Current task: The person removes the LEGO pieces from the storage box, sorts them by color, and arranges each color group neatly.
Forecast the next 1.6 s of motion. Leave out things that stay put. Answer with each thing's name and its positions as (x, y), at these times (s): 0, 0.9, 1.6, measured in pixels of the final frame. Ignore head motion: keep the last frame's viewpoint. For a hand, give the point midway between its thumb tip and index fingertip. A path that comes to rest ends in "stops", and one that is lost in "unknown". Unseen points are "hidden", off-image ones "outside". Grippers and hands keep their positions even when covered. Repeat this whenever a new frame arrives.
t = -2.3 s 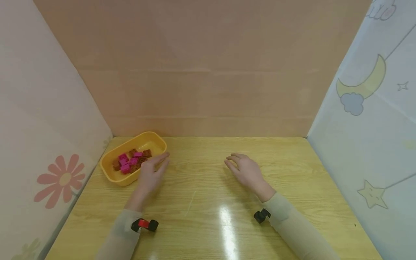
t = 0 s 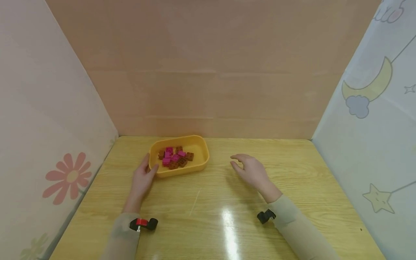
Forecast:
yellow plastic storage box: (179, 156) (192, 157) (191, 158)
brown LEGO brick: (190, 156) (202, 159) (202, 159)
brown LEGO brick: (182, 162) (194, 164) (193, 164)
brown LEGO brick: (173, 165) (185, 166) (184, 167)
left hand: (153, 159) (167, 157) (166, 156)
right hand: (234, 162) (223, 158) (203, 159)

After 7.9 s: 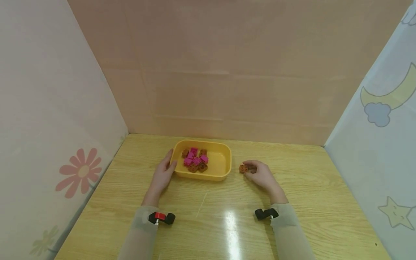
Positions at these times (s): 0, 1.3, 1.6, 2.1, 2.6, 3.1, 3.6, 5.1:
brown LEGO brick: (202, 168) (202, 168) (202, 168) (202, 168) (201, 167) (201, 167) (201, 167) (210, 152)
right hand: (248, 170) (219, 160) (207, 162) (204, 164) (205, 165) (205, 166) (205, 168) (210, 152)

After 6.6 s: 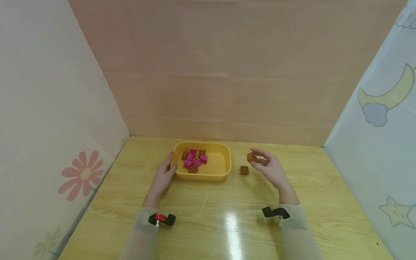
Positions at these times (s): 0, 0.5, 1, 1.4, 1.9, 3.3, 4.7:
brown LEGO brick: (251, 157) (255, 163) (256, 168) (254, 170) (254, 170) hidden (253, 170)
right hand: (255, 157) (259, 163) (259, 168) stops

